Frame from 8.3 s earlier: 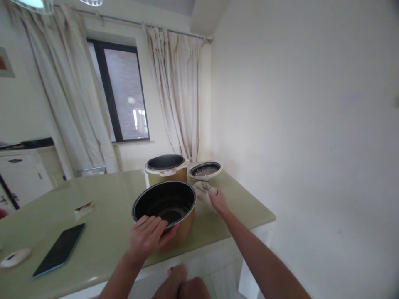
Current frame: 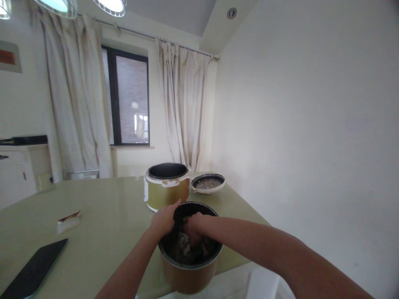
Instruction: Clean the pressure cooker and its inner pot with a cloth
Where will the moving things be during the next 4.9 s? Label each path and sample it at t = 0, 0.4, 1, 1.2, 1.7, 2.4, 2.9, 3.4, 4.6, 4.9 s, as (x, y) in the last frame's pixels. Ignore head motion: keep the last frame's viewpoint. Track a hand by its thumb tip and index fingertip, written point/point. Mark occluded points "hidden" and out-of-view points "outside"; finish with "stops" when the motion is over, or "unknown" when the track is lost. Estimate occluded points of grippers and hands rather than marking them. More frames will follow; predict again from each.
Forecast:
copper-colored inner pot with black interior: (190, 246) (190, 246) (191, 246) (192, 247) (195, 240) (199, 248) stops
beige patterned cloth: (189, 243) (193, 235) (198, 224) (189, 236) (192, 238) (203, 200) (207, 209) (199, 215) (203, 211) (206, 213)
left hand: (169, 217)/(180, 200) (169, 217)/(180, 200) (176, 211)/(180, 202) (184, 205)/(184, 206) (172, 214)/(177, 200) (193, 200)/(193, 190) (206, 200)/(200, 187) (187, 192)/(185, 182) (191, 193)/(193, 192) (203, 189)/(196, 185)

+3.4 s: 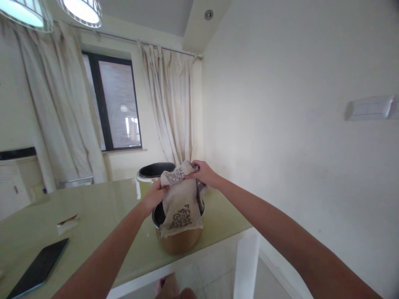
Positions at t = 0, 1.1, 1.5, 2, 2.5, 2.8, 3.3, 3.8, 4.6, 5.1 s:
beige patterned cloth: (181, 202) (185, 198) (183, 198) (177, 201) (182, 197) (189, 183) (161, 172) (168, 186) (185, 179) (185, 245)
left hand: (172, 185)/(172, 177) (174, 184)/(176, 184) (183, 180)/(178, 178) (178, 185)/(172, 181) (183, 190)/(175, 186) (175, 200)/(173, 191) (134, 146)/(127, 144) unknown
right hand: (184, 176)/(189, 170) (197, 174)/(201, 170) (180, 175)/(182, 173) (178, 173)/(178, 169) (183, 167)/(181, 165) (197, 139)/(197, 137) (202, 136)/(202, 138) (180, 144)/(183, 145) (185, 143)/(187, 142) (208, 221)/(202, 208)

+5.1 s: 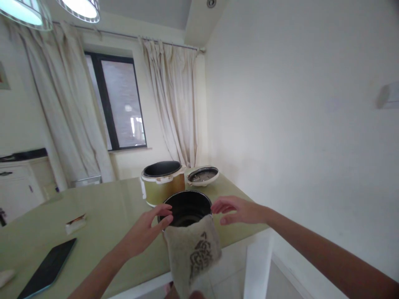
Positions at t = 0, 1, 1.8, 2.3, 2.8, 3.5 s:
copper-colored inner pot with black interior: (186, 220) (180, 222) (183, 224) (176, 226) (172, 229) (181, 225)
beige patterned cloth: (193, 252) hidden (189, 253) (184, 260) (179, 264) (172, 260)
left hand: (171, 214)/(173, 210) (173, 216)/(174, 222) (177, 222)/(177, 233) (174, 229)/(173, 236) (171, 229)/(171, 235) (159, 213)/(161, 208)

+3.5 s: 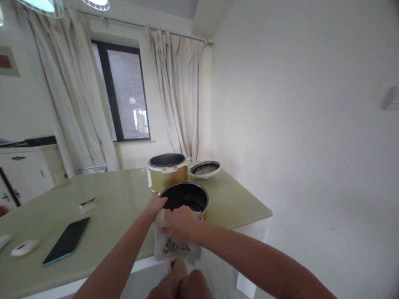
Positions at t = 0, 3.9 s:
copper-colored inner pot with black interior: (184, 211) (180, 218)
right hand: (162, 230)/(169, 218) (188, 227)/(190, 227)

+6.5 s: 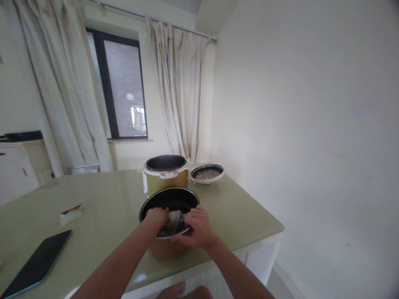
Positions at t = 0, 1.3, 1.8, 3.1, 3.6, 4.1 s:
copper-colored inner pot with black interior: (170, 223) (169, 224) (171, 222) (165, 224) (160, 225) (160, 225)
beige patterned cloth: (172, 223) hidden (180, 205) (170, 205) (157, 223) (175, 203)
right hand: (167, 245)/(187, 230) (163, 247)/(185, 231) (161, 245)/(183, 233) (161, 242)/(170, 230) (158, 242)/(173, 231) (157, 242)/(176, 231)

